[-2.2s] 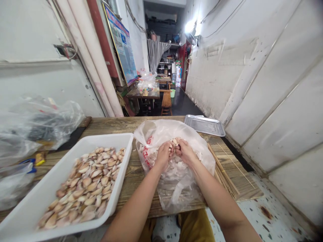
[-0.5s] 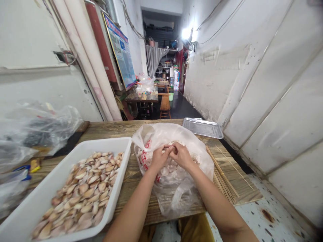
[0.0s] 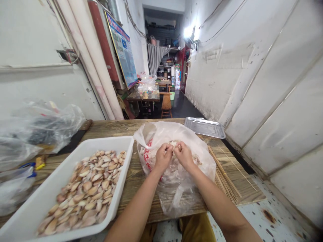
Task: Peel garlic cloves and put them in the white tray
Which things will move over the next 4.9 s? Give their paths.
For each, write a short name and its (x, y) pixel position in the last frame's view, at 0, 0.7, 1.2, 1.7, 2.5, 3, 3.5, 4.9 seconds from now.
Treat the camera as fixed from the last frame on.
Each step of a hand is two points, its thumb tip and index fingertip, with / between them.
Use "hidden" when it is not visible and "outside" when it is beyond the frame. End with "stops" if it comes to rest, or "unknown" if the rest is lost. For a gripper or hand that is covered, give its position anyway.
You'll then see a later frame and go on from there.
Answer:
garlic bulb: (173, 145) (172, 146) (170, 147) (174, 145) (170, 151) (102, 158) hidden hidden
left hand: (172, 147)/(172, 149) (169, 144)/(171, 145) (170, 144)/(170, 148) (174, 146)/(175, 151) (171, 144)/(173, 146) (110, 149)/(112, 148) unknown
right hand: (175, 148)/(174, 148) (175, 149)/(174, 140) (173, 148)/(169, 145) (176, 145)/(174, 149) (179, 142)/(176, 146) (176, 153)/(177, 154) (160, 153)/(158, 151) (176, 147)/(174, 139)

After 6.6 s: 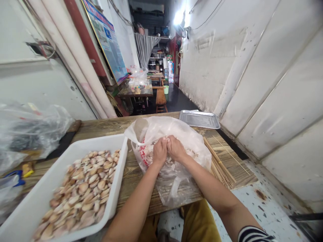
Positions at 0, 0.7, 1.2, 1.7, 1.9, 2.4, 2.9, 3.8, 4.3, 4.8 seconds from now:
left hand: (165, 138)/(168, 142) (161, 138)/(163, 141) (166, 138)/(166, 138) (162, 137)/(166, 139) (162, 138)/(166, 143) (161, 138)/(165, 144) (163, 139)/(165, 139) (172, 142)/(171, 148) (171, 141)/(171, 149) (167, 138)/(167, 145)
right hand: (167, 139)/(166, 141) (171, 136)/(167, 137) (169, 138)/(168, 135) (165, 140)/(162, 137) (165, 140)/(162, 138) (168, 138)/(165, 139) (168, 140)/(168, 134) (172, 136)/(169, 141) (172, 136)/(170, 138) (180, 136)/(171, 137)

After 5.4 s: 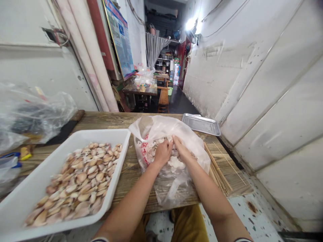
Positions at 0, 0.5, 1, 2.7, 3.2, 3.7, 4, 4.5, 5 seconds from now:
left hand: (172, 141)/(171, 147) (168, 140)/(172, 150) (165, 139)/(166, 140) unknown

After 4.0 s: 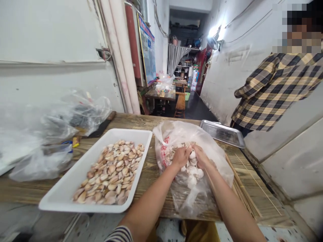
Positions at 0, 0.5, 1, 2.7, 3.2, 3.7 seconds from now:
garlic bulb: (191, 150) (191, 150) (190, 150) hidden (178, 151) (184, 148)
left hand: (191, 147)/(189, 156) (186, 144)/(189, 155) (185, 143)/(187, 150) unknown

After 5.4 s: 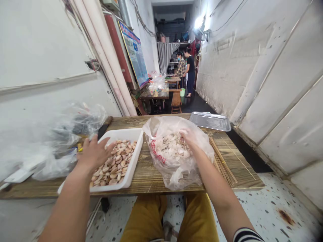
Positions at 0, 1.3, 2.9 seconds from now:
translucent plastic bag with red print: (177, 152) (172, 141) (176, 149)
left hand: (115, 141)/(110, 138) (176, 164)/(178, 162) (176, 135)/(177, 139)
right hand: (181, 132)/(180, 130) (176, 136)/(177, 131) (177, 132)/(174, 138)

